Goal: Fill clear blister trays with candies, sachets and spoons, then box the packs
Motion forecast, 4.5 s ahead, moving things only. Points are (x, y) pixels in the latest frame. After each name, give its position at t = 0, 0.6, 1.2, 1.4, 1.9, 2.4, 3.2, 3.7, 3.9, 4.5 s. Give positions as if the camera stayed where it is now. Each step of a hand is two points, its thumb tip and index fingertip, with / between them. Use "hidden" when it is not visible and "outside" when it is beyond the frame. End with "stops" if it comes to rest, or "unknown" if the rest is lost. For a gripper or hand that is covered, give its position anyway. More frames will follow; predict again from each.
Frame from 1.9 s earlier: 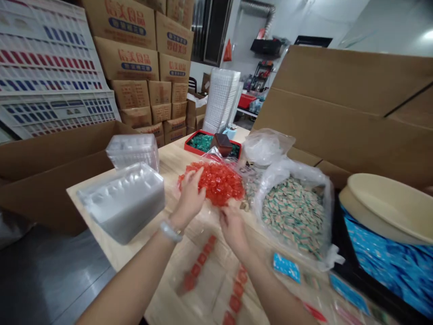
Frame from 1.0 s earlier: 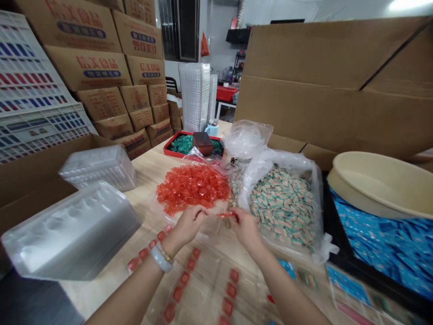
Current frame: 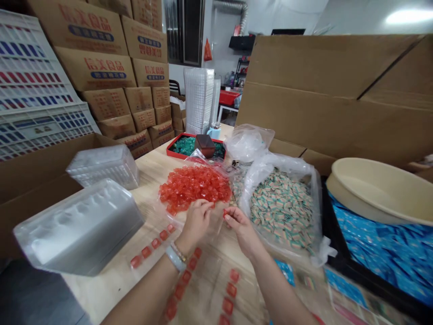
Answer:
clear blister tray with a row of red candies: (230, 296) (230, 296) (230, 296) (230, 296) (229, 297) (221, 294) (224, 310) (226, 316) (224, 321) (221, 315)
handful of red candies: (212, 207) (252, 262) (243, 296) (229, 290) hidden hidden hidden hidden hidden hidden
left hand: (214, 210)/(219, 207) (253, 261)/(254, 261) (235, 288)/(241, 297) (227, 277)/(230, 293) outside outside (231, 305)/(240, 281) (231, 308)/(241, 285) (237, 302)/(241, 287) (231, 282)/(236, 288)
right hand: (225, 215)/(225, 212) (262, 267)/(259, 265) (256, 305)/(259, 307) (242, 300)/(244, 302) (216, 223)/(215, 226) (257, 290)/(242, 281) (238, 281)/(231, 275) (255, 293)/(253, 298) (271, 292)/(271, 298) (246, 285)/(236, 285)

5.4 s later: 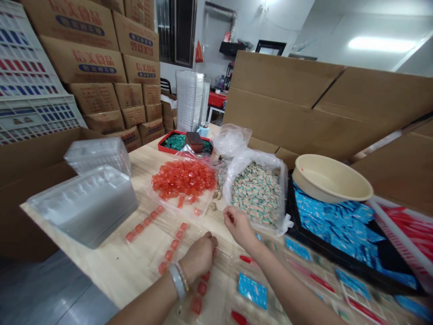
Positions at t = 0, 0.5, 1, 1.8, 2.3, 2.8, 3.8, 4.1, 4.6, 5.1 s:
clear blister tray with a row of red candies: (204, 282) (203, 275) (202, 268) (266, 251) (272, 245) (276, 258) (259, 253) stops
clear blister tray with a row of red candies: (173, 247) (173, 247) (173, 247) (173, 247) (173, 247) (173, 247) (178, 268) (224, 266) (253, 305) (250, 302)
clear blister tray with a row of red candies: (145, 224) (145, 224) (145, 224) (145, 224) (145, 224) (145, 224) (145, 224) (145, 224) (191, 267) outside
left hand: (214, 252)/(216, 254) (213, 251)/(218, 246) (187, 312)/(200, 301) (254, 242)/(248, 228) (260, 235)/(257, 227) (262, 238)/(255, 230) (165, 312)/(164, 324) (164, 259)/(161, 253) unknown
right hand: (227, 216)/(224, 218) (223, 174)/(224, 183) (206, 156)/(201, 155) (300, 262)/(294, 254) (319, 250)/(307, 235) (309, 258)/(297, 245) (201, 271)/(194, 261) (262, 252)/(260, 252) (287, 308)/(288, 288) outside

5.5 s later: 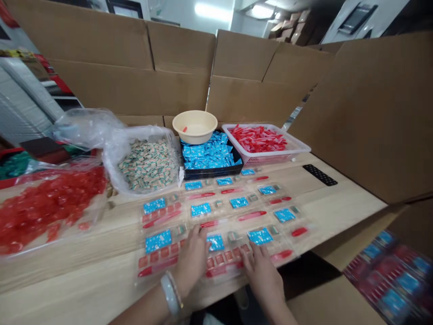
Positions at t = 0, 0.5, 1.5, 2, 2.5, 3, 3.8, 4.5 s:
clear blister tray with a row of red candies: (223, 260) (221, 263) (151, 269) (158, 213) (156, 206) (128, 218) stops
blister tray with blue sachet and red spoon: (220, 250) (217, 255) (155, 257) (160, 208) (162, 202) (150, 206) stops
blister tray with blue sachet and red spoon: (162, 248) (162, 248) (158, 270) hidden hidden hidden hidden hidden
blister tray with blue sachet and red spoon: (160, 211) (160, 211) (160, 211) (165, 218) (169, 212) hidden hidden hidden
left hand: (207, 243)/(210, 231) (202, 262)/(207, 243) (131, 263)/(130, 254) unknown
right hand: (245, 250)/(247, 242) (244, 259)/(242, 258) (170, 247)/(173, 250) (172, 195)/(178, 197) (174, 189)/(181, 182) outside outside (30, 293)/(38, 293)

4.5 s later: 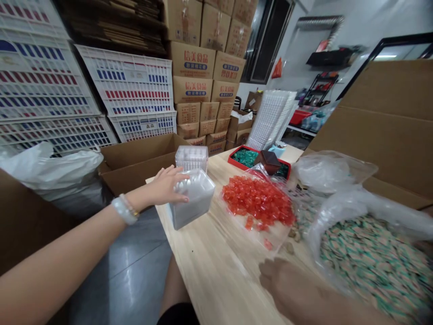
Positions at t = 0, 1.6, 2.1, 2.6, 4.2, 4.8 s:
empty clear blister tray: (247, 257) hidden (236, 297) stops
empty clear blister tray: hidden hidden (190, 179) (183, 180) (310, 314) (294, 312)
right hand: (273, 289)/(272, 292) outside (207, 194)/(207, 194) (201, 189)/(200, 192) (274, 275)/(275, 276) (200, 188)/(201, 191)

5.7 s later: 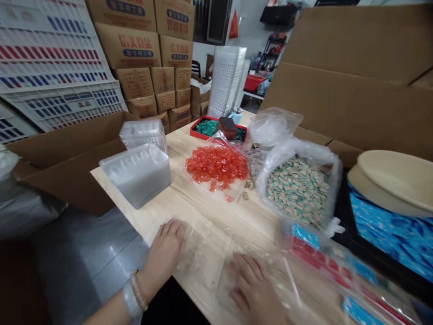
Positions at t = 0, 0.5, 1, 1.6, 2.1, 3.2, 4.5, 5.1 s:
empty clear blister tray: (175, 237) (164, 222) (164, 222) (164, 222) (164, 222) (164, 222) (164, 222) hidden
handful of red candies: hidden (213, 182) (213, 182) (199, 230) (199, 235) (208, 229) (207, 245) (186, 235)
red square candy: hidden hidden (235, 216) (213, 218) (202, 217) (200, 214) stops
left hand: (182, 238)/(186, 230) (219, 188)/(218, 183) (218, 185)/(218, 181) (201, 232)/(207, 225) (200, 240)/(208, 235) (211, 231)/(214, 226) (209, 239)/(208, 246) (189, 234)/(192, 227)
right hand: (234, 287)/(226, 267) (231, 197)/(226, 198) (237, 213)/(233, 213) (215, 220)/(210, 219) (205, 218)/(199, 216) (217, 231)/(211, 232) (214, 240)/(212, 232) (199, 224)/(197, 223)

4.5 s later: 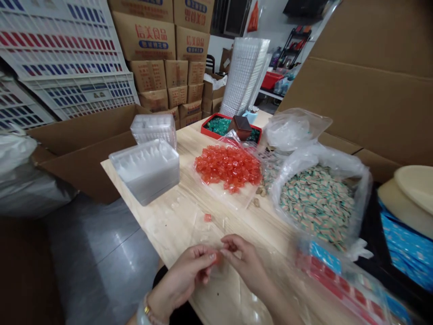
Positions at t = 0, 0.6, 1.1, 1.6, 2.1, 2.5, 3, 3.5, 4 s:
handful of red candies: (215, 256) (192, 241) (205, 243) (213, 249) (214, 245) (217, 249) (213, 247) (224, 283) (244, 308)
left hand: (217, 251)/(216, 258) (195, 241)/(198, 233) (211, 244)/(212, 237) (213, 246)/(212, 247) (215, 244)/(215, 248) (216, 247)/(216, 254) (213, 244)/(213, 250) (225, 285)/(226, 294) (251, 324)/outside
right hand: (222, 251)/(220, 241) (205, 229)/(203, 228) (209, 241)/(210, 248) (216, 247)/(216, 256) (217, 252)/(213, 253) (220, 251)/(215, 258) (223, 253)/(219, 255) (228, 282)/(223, 290) (248, 316)/(240, 324)

